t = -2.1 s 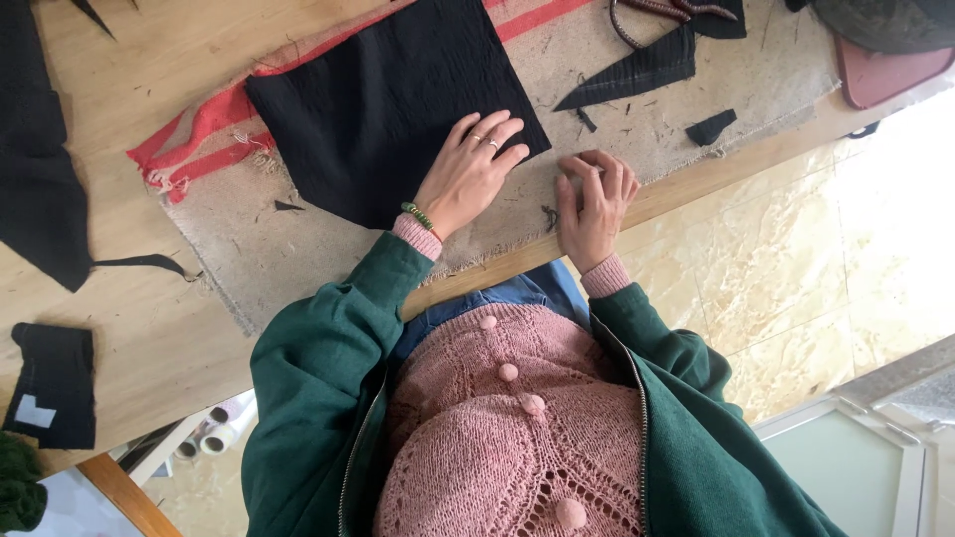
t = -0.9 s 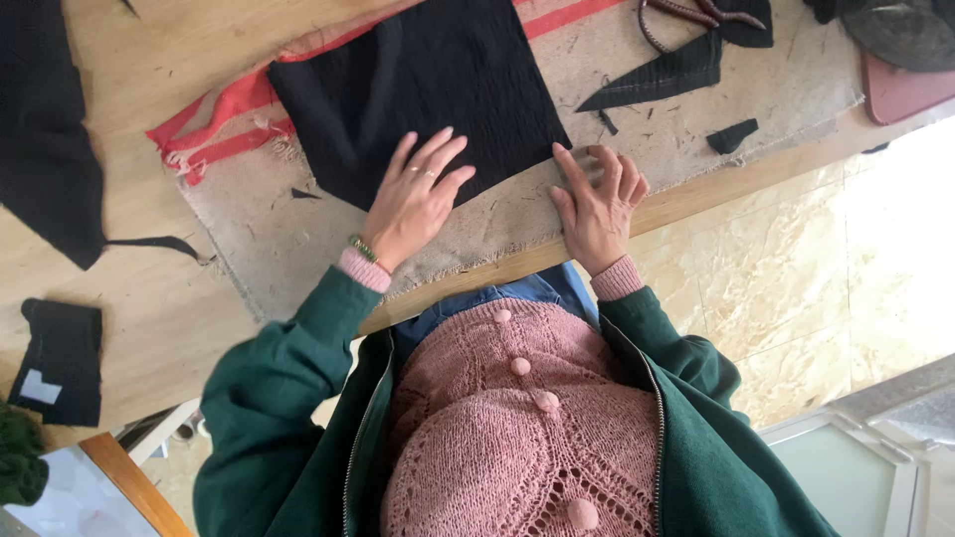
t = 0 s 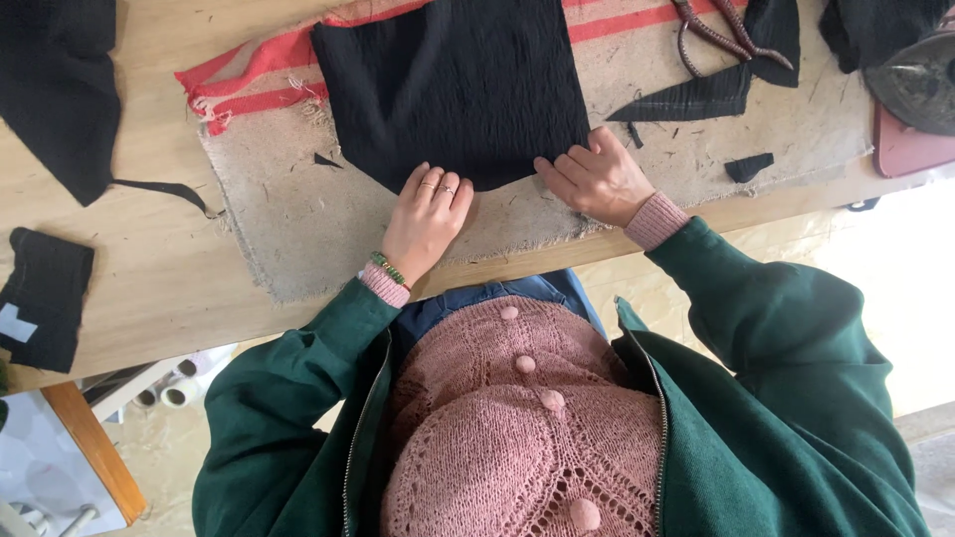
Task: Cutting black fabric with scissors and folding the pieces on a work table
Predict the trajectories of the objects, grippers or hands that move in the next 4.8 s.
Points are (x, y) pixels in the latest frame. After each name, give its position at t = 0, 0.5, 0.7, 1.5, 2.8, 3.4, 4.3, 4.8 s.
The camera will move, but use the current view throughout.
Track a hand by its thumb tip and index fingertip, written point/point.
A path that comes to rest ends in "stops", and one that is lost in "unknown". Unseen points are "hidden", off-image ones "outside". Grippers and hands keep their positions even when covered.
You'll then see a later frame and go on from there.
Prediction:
left hand: (465, 188)/(464, 185) (464, 189)/(462, 184) (462, 191)/(462, 191) (443, 219)/(437, 195) (439, 226)/(447, 205) (503, 205)/(515, 191) (530, 149)/(550, 100) (530, 152)/(541, 91)
right hand: (549, 163)/(546, 165) (546, 168)/(550, 175) (549, 174)/(552, 179) (569, 180)/(557, 160) (595, 143)/(604, 128) (637, 161)/(638, 156) (633, 179)/(632, 160) (567, 188)/(569, 158)

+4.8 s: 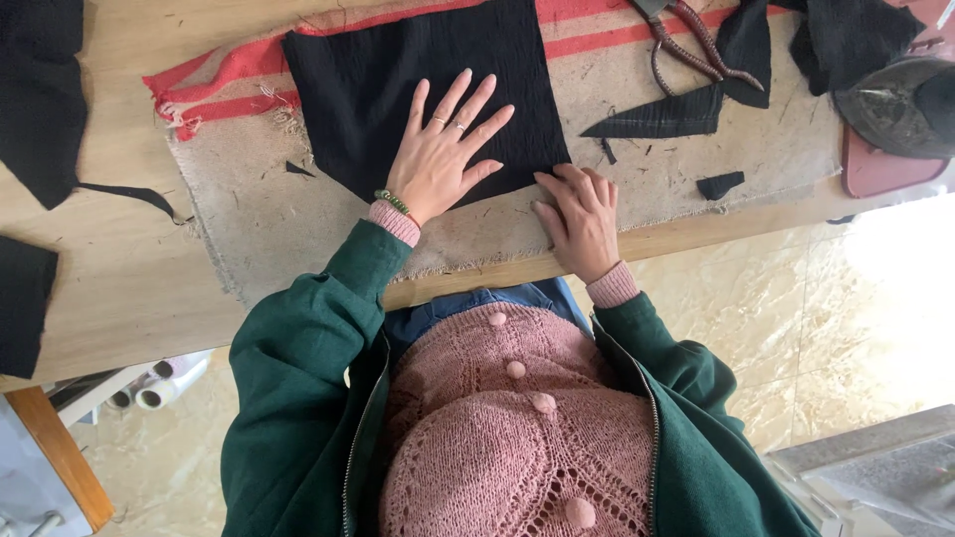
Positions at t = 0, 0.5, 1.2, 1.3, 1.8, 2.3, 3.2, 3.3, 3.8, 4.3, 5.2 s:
left hand: (504, 165)/(514, 105) (541, 172)/(555, 115) (373, 206)/(348, 179) (386, 234)/(374, 216) (535, 187)/(537, 186) (538, 177)/(537, 179) (526, 205)/(514, 156) (529, 212)/(510, 156) (509, 217)/(474, 164) (427, 263)/(399, 229) (489, 250)/(480, 210)
right hand: (539, 202)/(542, 172) (587, 182)/(586, 162) (581, 167)/(575, 152) (579, 171)/(574, 160) (597, 168)/(591, 163) (606, 176)/(599, 169) (582, 175)/(570, 160) (563, 161)/(550, 144) (546, 121)/(540, 85) (540, 214)/(528, 199) (495, 235)/(490, 199)

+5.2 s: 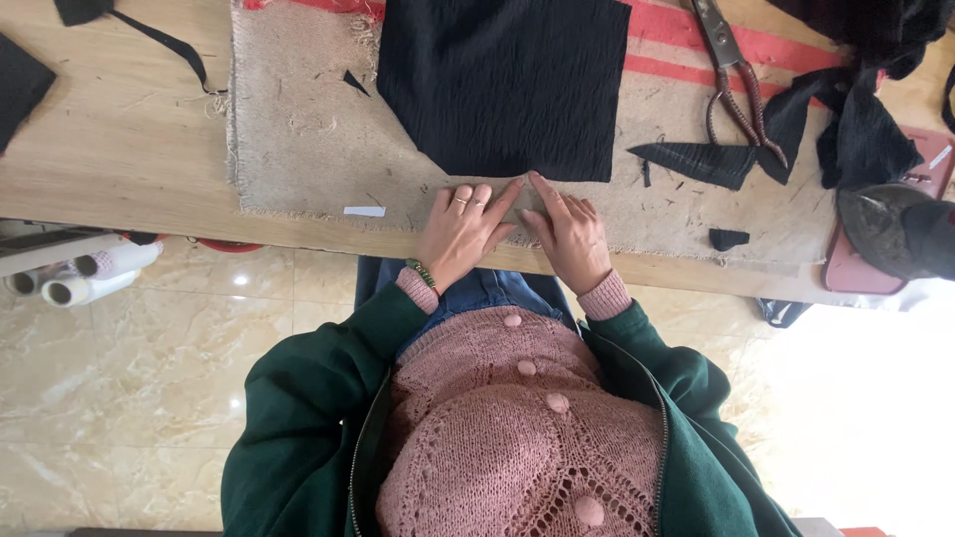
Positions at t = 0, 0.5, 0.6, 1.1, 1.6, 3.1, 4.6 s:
left hand: (515, 225)/(521, 183) (519, 222)/(520, 183) (519, 221)/(520, 182) (520, 222)/(518, 182) (517, 221)/(519, 184) (522, 222)/(525, 184) (532, 216)/(528, 177)
right hand: (524, 213)/(531, 177) (532, 210)/(534, 181) (533, 204)/(535, 179) (531, 174)/(531, 171) (532, 173)/(530, 170) (535, 182)/(537, 172) (561, 153)/(548, 143)

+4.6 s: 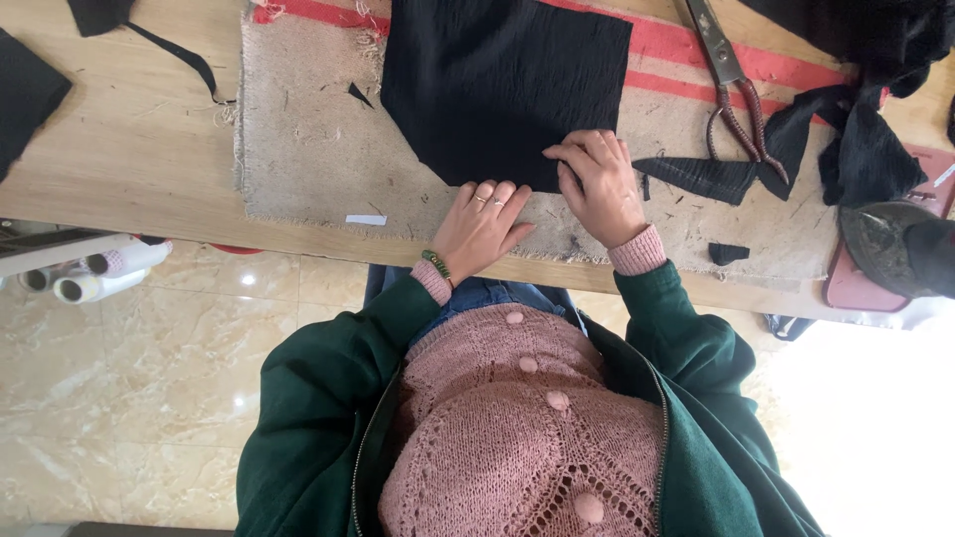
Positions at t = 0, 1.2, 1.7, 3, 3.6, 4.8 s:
triangular black fabric strip: (706, 178) (706, 178) (706, 178) (709, 178) (699, 180) (598, 273)
left hand: (532, 227)/(528, 188) (538, 233)/(541, 189) (531, 225)/(529, 184) (546, 225)/(548, 203) (547, 226)/(549, 206) (606, 285)/(619, 222)
right hand: (561, 165)/(548, 156) (641, 182)/(621, 173) (629, 201)/(614, 183) (752, 194)/(780, 178) (742, 197)/(752, 191) (613, 281)/(626, 257)

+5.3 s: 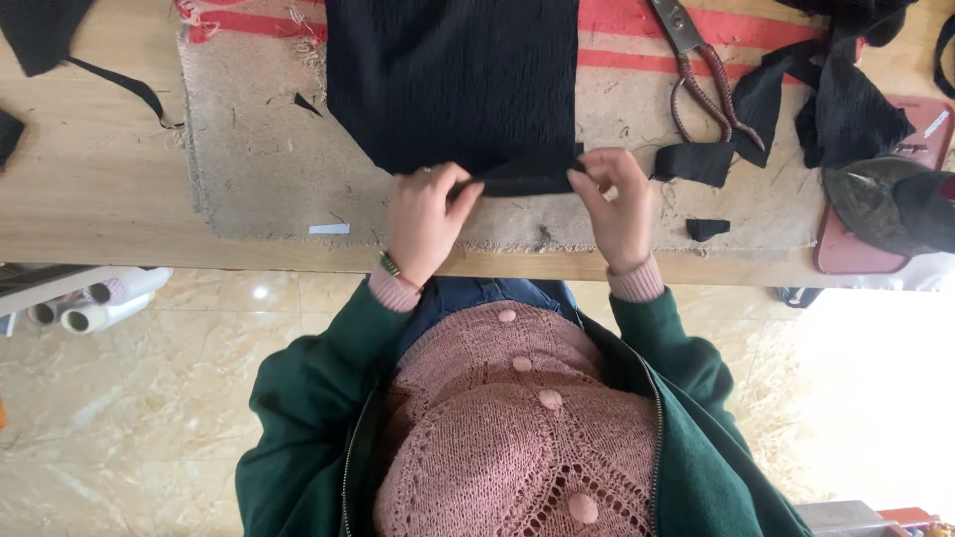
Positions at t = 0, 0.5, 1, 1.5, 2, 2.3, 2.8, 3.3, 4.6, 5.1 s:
triangular black fabric strip: (522, 175) (518, 163) (517, 160) (517, 160) (517, 160) (517, 160) (516, 159) (535, 160) stops
large tailor's scissors: (689, 48) (689, 48) (689, 48) (689, 48) (689, 48) (689, 48) (689, 48) (691, 45) (730, 114) (705, 106)
left hand: (483, 191)/(468, 190) (474, 175)/(452, 175) (435, 157)/(420, 151) (415, 197)/(438, 174) (421, 196)/(439, 181) (421, 197)/(442, 182) (414, 196)/(437, 182) (460, 226)/(462, 206) (572, 214)/(531, 165) (567, 210)/(533, 164)
right hand: (568, 174)/(582, 163) (561, 163)/(578, 149) (594, 154)/(600, 144) (595, 163)/(595, 155) (598, 180)/(598, 173) (580, 202)/(586, 183) (558, 203)/(571, 166) (702, 127)/(705, 94) (778, 116)/(713, 141) (735, 109)/(696, 135)

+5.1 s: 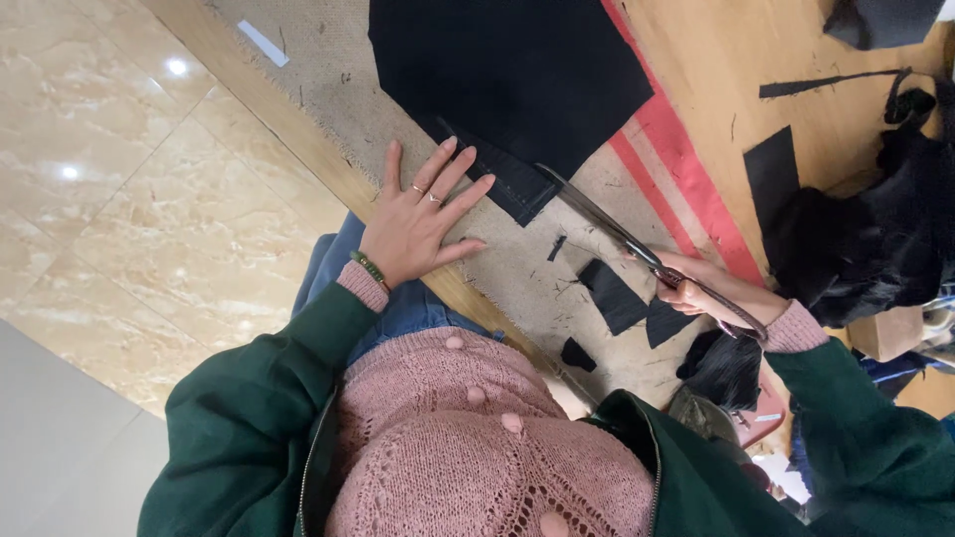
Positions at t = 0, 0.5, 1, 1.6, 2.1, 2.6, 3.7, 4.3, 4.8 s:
large tailor's scissors: (657, 265) (659, 259) (645, 244) (628, 225) (625, 221) (612, 213) (591, 186) (592, 168) (590, 152)
right hand: (675, 286)/(632, 280) (671, 271)/(634, 264) (657, 253)/(622, 256) (640, 238)/(626, 250) (622, 232)/(626, 246) (601, 224)/(602, 233) (576, 192)/(590, 211) (577, 179)/(597, 196) (583, 173)/(610, 183)

